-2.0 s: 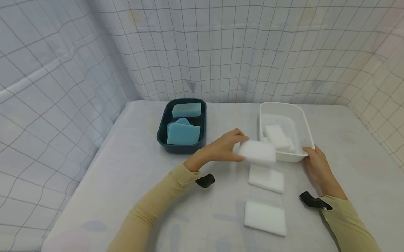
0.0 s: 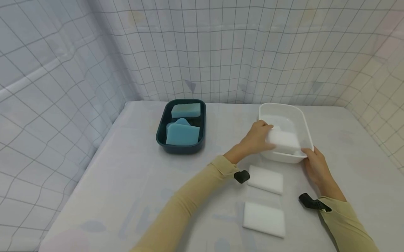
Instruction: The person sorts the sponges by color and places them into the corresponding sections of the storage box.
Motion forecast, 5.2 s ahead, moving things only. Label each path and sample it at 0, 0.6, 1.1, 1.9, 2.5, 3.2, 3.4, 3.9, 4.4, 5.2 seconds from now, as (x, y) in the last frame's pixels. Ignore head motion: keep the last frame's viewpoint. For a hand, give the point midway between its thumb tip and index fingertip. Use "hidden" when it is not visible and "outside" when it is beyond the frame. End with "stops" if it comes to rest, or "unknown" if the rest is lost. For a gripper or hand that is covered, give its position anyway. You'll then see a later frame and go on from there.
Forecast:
left hand: (267, 136) (269, 136) (268, 138) (261, 141) (256, 151) (255, 172) (254, 174) (253, 178) (250, 178) (249, 177)

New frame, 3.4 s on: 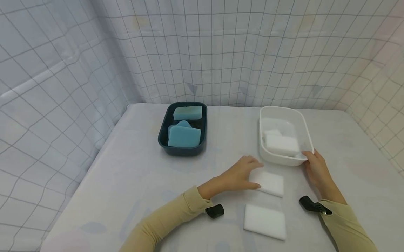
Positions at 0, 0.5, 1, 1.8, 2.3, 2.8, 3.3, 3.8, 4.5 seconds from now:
white rectangular sponge: (266, 183) (267, 183) (266, 182) (267, 182) (268, 183) (268, 180) (269, 176) (270, 165) (272, 151)
left hand: (255, 176) (253, 180) (250, 180) (250, 178) (250, 179) (250, 177) (251, 174) (252, 164) (254, 152)

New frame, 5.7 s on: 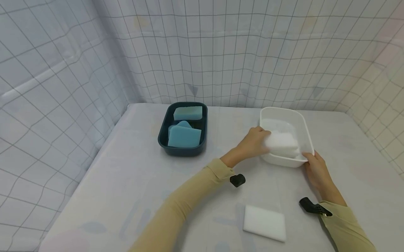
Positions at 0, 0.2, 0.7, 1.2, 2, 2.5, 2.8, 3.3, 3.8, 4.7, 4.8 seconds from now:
white rectangular sponge: (280, 142) (281, 141) (284, 134) stops
left hand: (263, 140) (264, 140) (268, 135) (271, 133) (271, 139) (269, 144) (267, 147) (264, 152) (262, 160) (266, 183) (266, 186)

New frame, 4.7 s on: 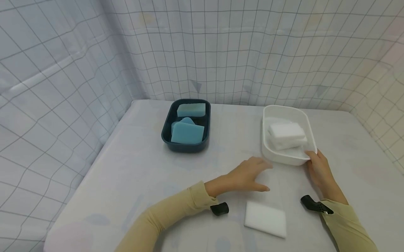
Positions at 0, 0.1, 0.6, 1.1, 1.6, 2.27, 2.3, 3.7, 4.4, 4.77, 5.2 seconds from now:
white rectangular sponge: (265, 219) (265, 219) (265, 219) (265, 219) (265, 219) (265, 220) (265, 220) (268, 204) (276, 173) (275, 167) (278, 161)
left hand: (264, 178) (265, 181) (265, 195) (263, 210) (259, 215) (254, 219) (254, 219) (255, 201) (262, 173) (262, 167) (263, 161)

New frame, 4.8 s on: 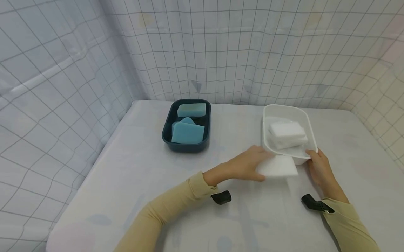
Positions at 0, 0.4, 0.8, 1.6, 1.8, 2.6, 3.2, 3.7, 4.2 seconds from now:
white rectangular sponge: (276, 167) (279, 161) (281, 155) (286, 146) (287, 145) (288, 140) (283, 146) stops
left hand: (263, 166) (264, 160) (266, 156) (273, 146) (274, 145) (276, 140) (277, 141) (275, 141) (271, 143)

